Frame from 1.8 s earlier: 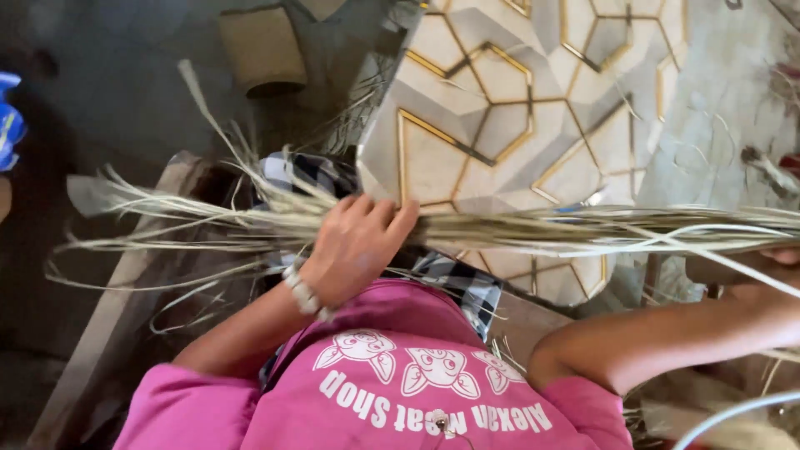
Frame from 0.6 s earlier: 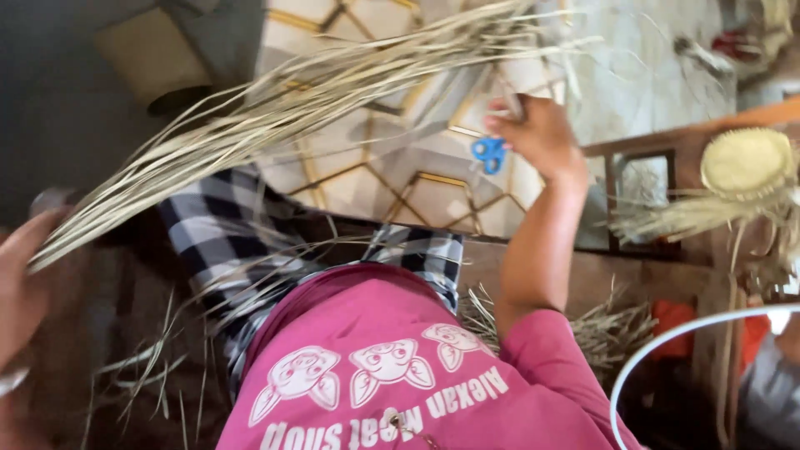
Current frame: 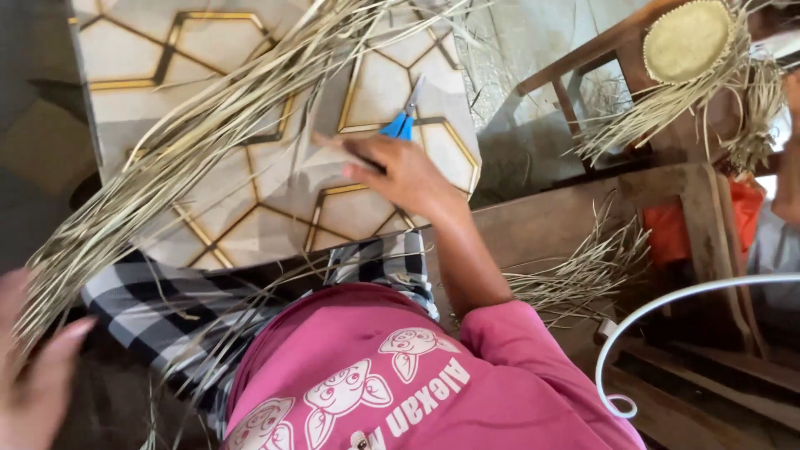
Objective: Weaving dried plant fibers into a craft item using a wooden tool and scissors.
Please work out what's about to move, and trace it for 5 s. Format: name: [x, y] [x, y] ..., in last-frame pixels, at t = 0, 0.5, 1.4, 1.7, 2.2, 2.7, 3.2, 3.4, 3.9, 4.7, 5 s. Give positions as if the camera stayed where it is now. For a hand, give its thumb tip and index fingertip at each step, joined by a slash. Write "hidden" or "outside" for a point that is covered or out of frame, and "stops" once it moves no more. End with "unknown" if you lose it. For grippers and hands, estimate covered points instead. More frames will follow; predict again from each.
bundle of long dried plant fibers: [181, 144] [138, 211] stops
flat wooden tool: [352, 153] [393, 198] [509, 96] [518, 94] [578, 74] [593, 65] [646, 54] [651, 52] [548, 43] [426, 33] [570, 40]
single dried fiber strip: hidden hidden hidden hidden [507, 56] [514, 55] [546, 48] [541, 53] [440, 38] [382, 10] outside
left hand: [90, 327]/[35, 275] [260, 163]/[264, 122] [238, 146]/[208, 98] [215, 143]/[224, 109] [242, 166]/[267, 165] [251, 201]/[270, 185] [252, 216]/[268, 193] [251, 216]/[268, 201] [256, 220]/[273, 206] [249, 211]/[265, 192] [243, 220]/[240, 204]
right hand: [345, 173]/[345, 148] [402, 195]/[404, 193] [522, 70]/[519, 71] [504, 80]/[507, 79] [556, 49]/[555, 67] [566, 43]/[568, 39] [626, 33]/[635, 28] [632, 28]/[648, 22] outside [408, 29]/[413, 20] [522, 47]/[585, 1]

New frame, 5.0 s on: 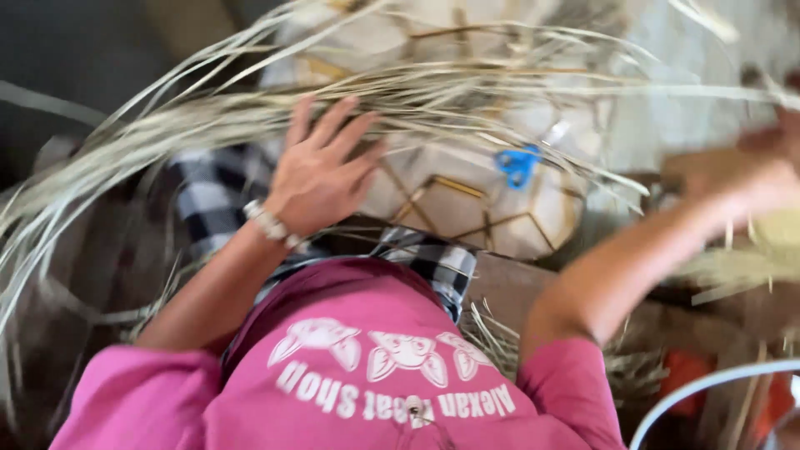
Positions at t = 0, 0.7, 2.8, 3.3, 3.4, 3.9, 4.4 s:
flat wooden tool: [725, 162] [448, 310] [571, 274] [711, 292] [667, 280] [516, 288] [498, 310]
single dried fiber strip: [681, 91] hidden [450, 275] [544, 236] [525, 233] [467, 274] [464, 275]
left hand: [377, 166]/[383, 151] [419, 232]/[426, 229] [291, 253]/[305, 250] [410, 243]/[416, 245] [410, 238]/[415, 243] [455, 263]/[454, 271] [453, 278]/[446, 293]
right hand: [675, 146]/[760, 135] [420, 311]/[438, 326] [558, 247]/[563, 250] [714, 252]/[717, 254] [679, 249]/[689, 232] [498, 290]/[485, 265] [481, 290]/[479, 288]

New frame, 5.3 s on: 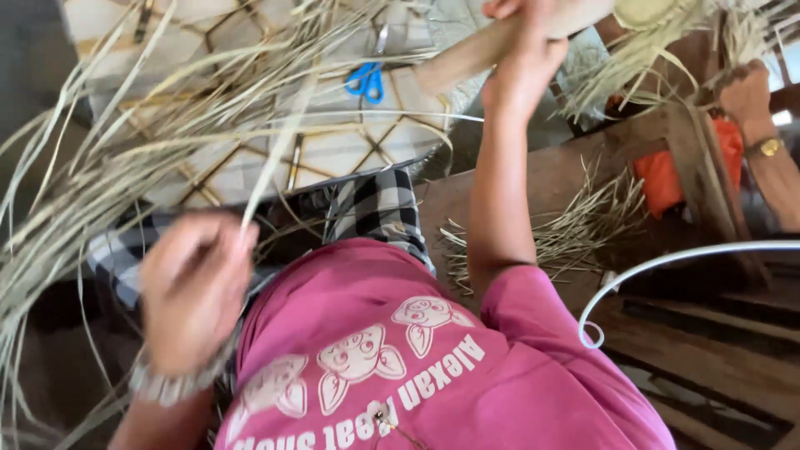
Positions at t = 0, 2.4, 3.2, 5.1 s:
flat wooden tool: [512, 37] [310, 172] [280, 199] [283, 179]
single dried fiber strip: [285, 140] [284, 197] [347, 119] [276, 214]
left hand: [241, 243]/[245, 247] [276, 208]/[278, 211] [272, 205]/[271, 219] [270, 225]/[269, 230]
right hand: outside/[498, 21] [281, 176]/[284, 178] [256, 200]/[285, 196] [258, 192]/[267, 185]

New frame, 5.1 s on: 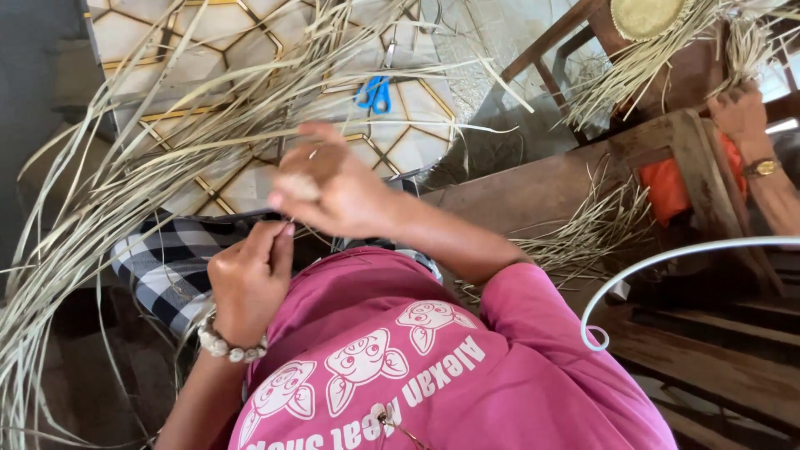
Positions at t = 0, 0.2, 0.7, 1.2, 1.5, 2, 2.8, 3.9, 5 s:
flat wooden tool: [300, 185] [290, 203] [345, 142] [326, 96] [420, 36] [348, 169] [360, 167] [368, 100] [369, 116]
single dried fiber strip: [291, 219] [282, 174] [286, 200] [313, 167] [288, 124] [299, 110] [305, 128] [322, 81] [332, 113]
left hand: [285, 230]/[284, 235] [281, 229]/[283, 233] [213, 215]/[204, 209] [301, 197]/[308, 210] [280, 166]/[292, 168] [310, 154]/[308, 146] [315, 150]/[313, 143] [324, 114]/[323, 115] [328, 123]/[332, 119]
right hand: [277, 197]/[285, 191] [269, 213]/[299, 210] [305, 116]/[324, 125] [308, 92]/[302, 73] [393, 17]/[377, 36] [312, 181]/[311, 173] [319, 169]/[325, 185] [323, 102]/[335, 117] [331, 115]/[330, 108]

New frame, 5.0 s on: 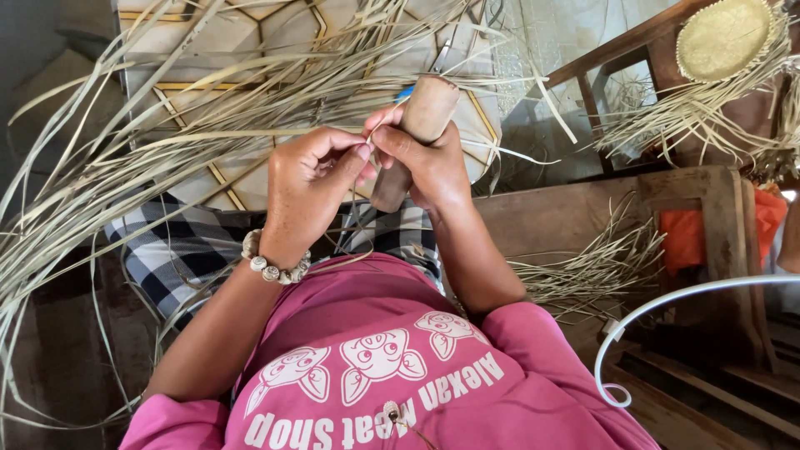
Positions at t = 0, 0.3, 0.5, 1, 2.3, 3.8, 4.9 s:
flat wooden tool: [414, 141] [414, 144] [420, 138] [419, 139] [436, 119] [439, 136] hidden
single dried fiber strip: [374, 132] [385, 128] [386, 132] [383, 113] [405, 126] [396, 118] [373, 63]
left hand: [368, 146]/[373, 142] [367, 149]/[376, 152] [374, 155]/[381, 162] [364, 153]/[373, 158] [373, 201]/[381, 202] [384, 133]/[378, 138] [352, 134]/[353, 144]
right hand: [372, 133]/[371, 125] [375, 136]/[376, 128] [378, 132]/[381, 127] [374, 124]/[380, 123] [412, 97]/[416, 100] [389, 127]/[383, 125] unknown

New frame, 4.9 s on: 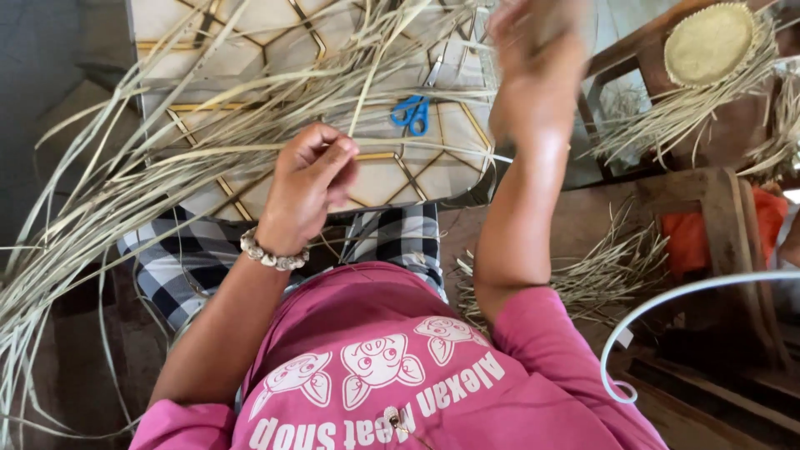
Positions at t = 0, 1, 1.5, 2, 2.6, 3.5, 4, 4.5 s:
flat wooden tool: hidden [387, 63] [374, 127] [358, 204] [367, 210] [571, 43] [365, 215] [372, 215]
single dried fiber strip: [369, 81] [360, 131] [325, 143] [306, 181] [332, 206] [349, 200] [323, 215] [378, 111]
left hand: [352, 146]/[352, 156] [342, 171]/[345, 187] [231, 263]/[235, 249] [289, 201]/[294, 200] [333, 214]/[333, 226] [229, 303]/[242, 295] [320, 229]/[327, 230] [309, 211]/[312, 220]

